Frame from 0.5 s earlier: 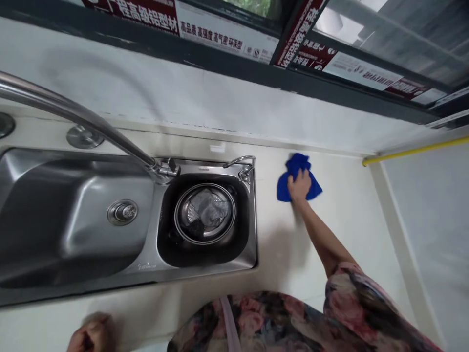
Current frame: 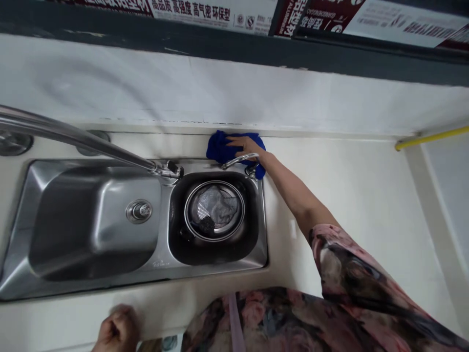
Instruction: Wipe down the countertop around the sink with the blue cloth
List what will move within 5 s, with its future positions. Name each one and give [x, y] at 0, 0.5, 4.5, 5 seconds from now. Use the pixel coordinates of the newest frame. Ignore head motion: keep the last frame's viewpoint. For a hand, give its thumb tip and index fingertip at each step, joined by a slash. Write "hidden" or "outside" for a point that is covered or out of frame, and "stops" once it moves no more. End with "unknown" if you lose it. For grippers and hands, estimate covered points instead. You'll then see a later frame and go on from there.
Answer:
blue cloth: [234, 150] [277, 168] [322, 239] [279, 279]
right hand: [231, 157]/[225, 149] [267, 169]/[268, 155] [306, 233]/[308, 216] [263, 266]/[277, 251]

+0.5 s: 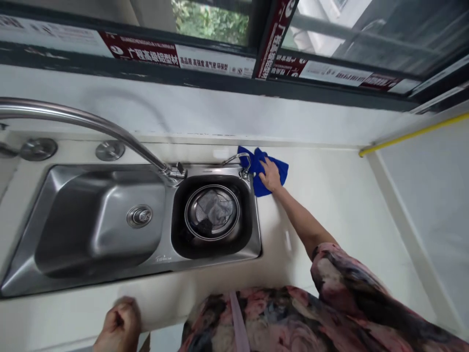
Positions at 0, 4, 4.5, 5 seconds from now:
blue cloth: [265, 170] [309, 231] [273, 269] [249, 287]
right hand: [258, 172]/[258, 161] [294, 227]/[294, 212] [257, 258]/[269, 243] [235, 272]/[249, 258]

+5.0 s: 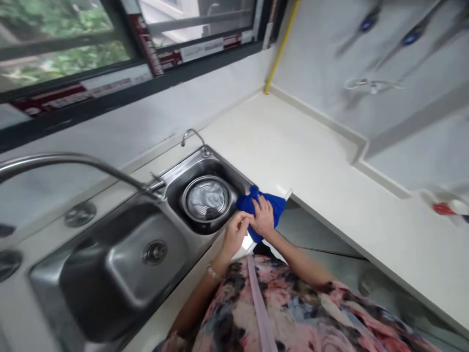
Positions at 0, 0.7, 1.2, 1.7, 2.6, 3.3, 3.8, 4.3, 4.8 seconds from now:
left hand: [246, 222]/[248, 222] [241, 233]/[244, 232] [242, 232]/[243, 231] [259, 212]/[264, 208] [263, 211]/[266, 211] [266, 210]/[269, 209] [266, 210]/[269, 209] [265, 211]/[270, 209] [235, 243]/[242, 242]
right hand: [250, 215]/[251, 201] [262, 192]/[257, 182] [287, 132]/[289, 127] [291, 138]/[294, 133] [288, 160]/[289, 153] [315, 190]/[314, 185] [419, 238]/[411, 236] unknown

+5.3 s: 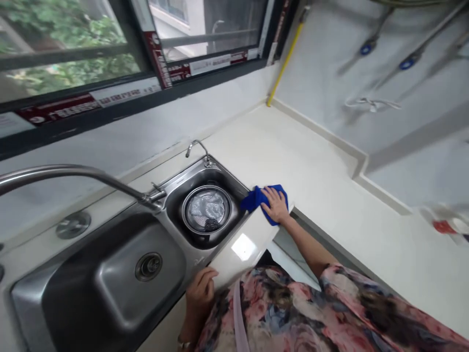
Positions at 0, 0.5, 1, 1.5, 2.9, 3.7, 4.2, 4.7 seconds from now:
blue cloth: [267, 201] [265, 157] [218, 151] [252, 170] outside [231, 262] [289, 192] [312, 166]
left hand: [207, 280]/[217, 272] [197, 306]/[202, 298] [203, 312]/[208, 299] [205, 311]/[208, 299] outside [193, 309]/[195, 303] unknown
right hand: [263, 202]/[262, 189] [258, 156]/[265, 148] [213, 158]/[210, 150] [253, 178]/[243, 164] outside [240, 272]/[229, 266] [288, 198]/[286, 189] [302, 165]/[310, 162]

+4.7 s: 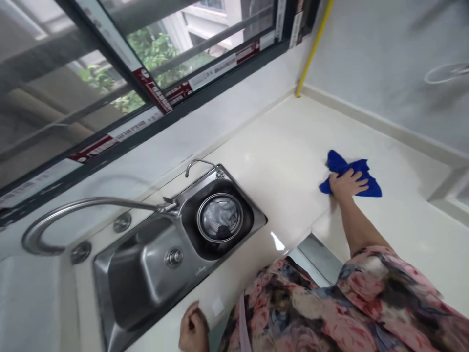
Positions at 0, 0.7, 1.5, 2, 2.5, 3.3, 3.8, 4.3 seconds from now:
blue cloth: [350, 177] [246, 178] [356, 190] [392, 172] [326, 137] [275, 188] [278, 200] [293, 217]
right hand: [335, 174]/[349, 169] [241, 186]/[239, 176] [343, 195]/[348, 185] [374, 168]/[391, 165] [311, 139]/[321, 133] [268, 198]/[270, 186] [271, 207]/[272, 196] [286, 225]/[287, 212]

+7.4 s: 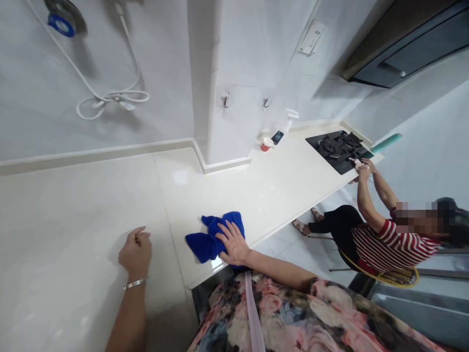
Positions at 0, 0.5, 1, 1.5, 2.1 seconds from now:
blue cloth: [217, 236] [211, 205] [217, 184] [213, 213] [238, 225]
left hand: [140, 235]/[142, 228] [139, 236]/[141, 232] [140, 231]/[142, 230] [166, 217]/[165, 213] [205, 241]/[204, 233]
right hand: [218, 255]/[214, 235] [210, 214]/[206, 198] [212, 187]/[215, 175] [210, 229]/[209, 210] [237, 237]/[233, 221]

